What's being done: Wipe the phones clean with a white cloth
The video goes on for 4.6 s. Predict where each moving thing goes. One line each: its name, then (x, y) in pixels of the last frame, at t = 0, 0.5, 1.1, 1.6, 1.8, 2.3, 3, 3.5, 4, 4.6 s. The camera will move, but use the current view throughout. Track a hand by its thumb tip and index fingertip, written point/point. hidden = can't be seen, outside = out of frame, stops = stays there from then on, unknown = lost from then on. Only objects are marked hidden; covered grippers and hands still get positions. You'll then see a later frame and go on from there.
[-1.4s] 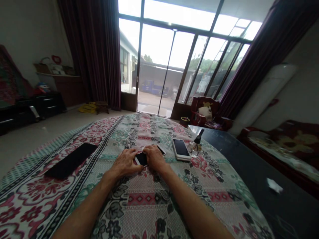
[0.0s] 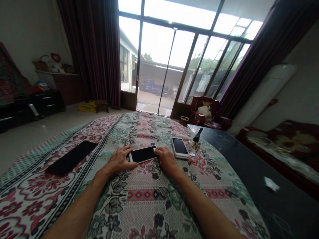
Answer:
left hand: (134, 164)/(134, 151) (135, 164)/(134, 151) (135, 164)/(134, 151) (133, 166)/(133, 151) (133, 165)/(133, 151) (129, 166)/(133, 151) (128, 161)/(134, 152) (128, 162)/(134, 151) unknown
right hand: (159, 154)/(152, 153) (160, 154)/(153, 154) (160, 159)/(153, 154) (140, 165)/(138, 166) (139, 165)/(137, 165) (156, 159)/(150, 158) (132, 164)/(129, 165) (141, 161)/(134, 161) (159, 149)/(153, 147) (150, 149)/(145, 149)

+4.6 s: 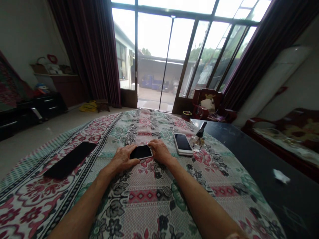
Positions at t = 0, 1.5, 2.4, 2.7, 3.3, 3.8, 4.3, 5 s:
left hand: (139, 160)/(141, 148) (139, 160)/(140, 149) (139, 160)/(140, 150) (139, 161)/(140, 150) (134, 163)/(137, 147) (132, 162)/(134, 147) (140, 161)/(140, 148) (118, 158)/(129, 148)
right hand: (152, 147)/(147, 147) (153, 149)/(150, 150) (157, 153)/(150, 155) (158, 153)/(151, 152) (158, 150)/(151, 149) (154, 155)/(148, 158) (154, 152)/(148, 153) (155, 153)/(147, 152)

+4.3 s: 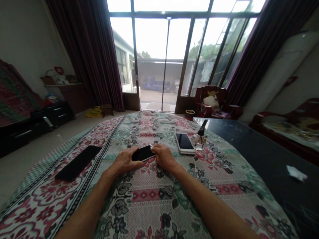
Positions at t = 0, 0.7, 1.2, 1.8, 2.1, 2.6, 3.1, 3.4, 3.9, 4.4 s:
white smartphone: (141, 154) (139, 157) (138, 157) (137, 164) (137, 164) (138, 160) (142, 161) (144, 162) (147, 159) (150, 161)
white cloth: hidden hidden hidden hidden (148, 155) hidden hidden hidden hidden (156, 147)
left hand: (142, 161)/(142, 149) (121, 160)/(131, 150) (124, 160)/(133, 150) (130, 164)/(141, 152) (127, 166)/(138, 157) (130, 160)/(138, 151) (136, 159)/(139, 149) (137, 159)/(140, 152) (140, 161)/(142, 149) (148, 173)/(155, 151)
right hand: (156, 152)/(150, 153) (157, 153)/(149, 153) (154, 150)/(148, 148) (150, 154)/(144, 153) (148, 163)/(142, 161) (150, 157)/(144, 156) (151, 155)/(144, 154) (152, 157)/(149, 158) (146, 149)/(140, 146) (160, 148)/(155, 145)

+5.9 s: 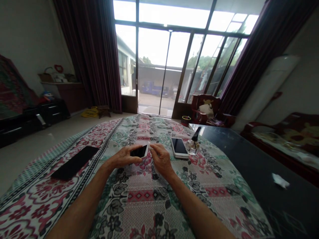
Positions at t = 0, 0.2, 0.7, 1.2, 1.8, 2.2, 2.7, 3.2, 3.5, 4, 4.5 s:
white smartphone: (138, 152) (136, 152) (135, 151) (137, 154) (139, 155) (135, 153) (138, 154) (132, 151) (140, 157) (138, 159) (141, 160)
white cloth: (150, 147) (148, 149) (145, 151) (149, 151) (150, 150) (145, 152) (149, 149) (143, 153) (152, 150) (163, 166) (158, 193)
left hand: (142, 160)/(146, 149) (141, 159)/(144, 149) (140, 158)/(142, 149) (143, 161)/(144, 157) (145, 162)/(145, 156) (141, 161)/(142, 154) (144, 163)/(145, 156) (138, 159)/(139, 153) (145, 166)/(147, 157) (142, 169)/(146, 153) (137, 166)/(144, 149)
right hand: (152, 149)/(148, 146) (150, 152)/(145, 148) (148, 154)/(143, 151) (151, 153)/(146, 150) (152, 151)/(148, 148) (148, 154)/(143, 151) (151, 151)/(147, 148) (145, 156)/(141, 153) (153, 151)/(149, 148) (154, 157)/(151, 158) (143, 167)/(142, 151)

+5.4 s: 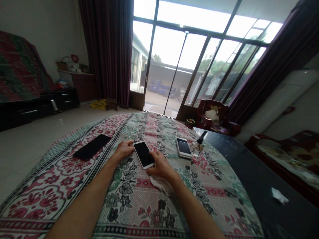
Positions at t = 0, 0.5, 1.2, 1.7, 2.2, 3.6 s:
white smartphone: (144, 155) (144, 155) (146, 153) (172, 147) (186, 147) (186, 147)
right hand: (148, 172)/(147, 153) (147, 170)/(148, 154) (144, 168)/(149, 153) (172, 160)/(173, 149) (189, 157)/(189, 148) (189, 157)/(190, 151)

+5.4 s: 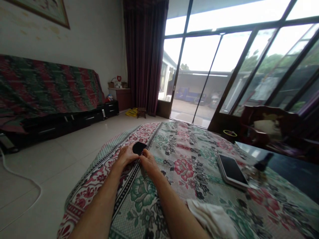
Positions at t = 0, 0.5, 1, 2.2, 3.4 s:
black smartphone: (138, 149) (173, 161) (193, 168) (185, 171) (188, 168)
white cloth: (212, 218) (212, 218) (212, 218) (209, 221) (186, 170)
left hand: (138, 155)/(136, 145) (173, 169)/(170, 155) (195, 174)/(186, 159) (179, 176)/(178, 170) (180, 181)/(180, 181)

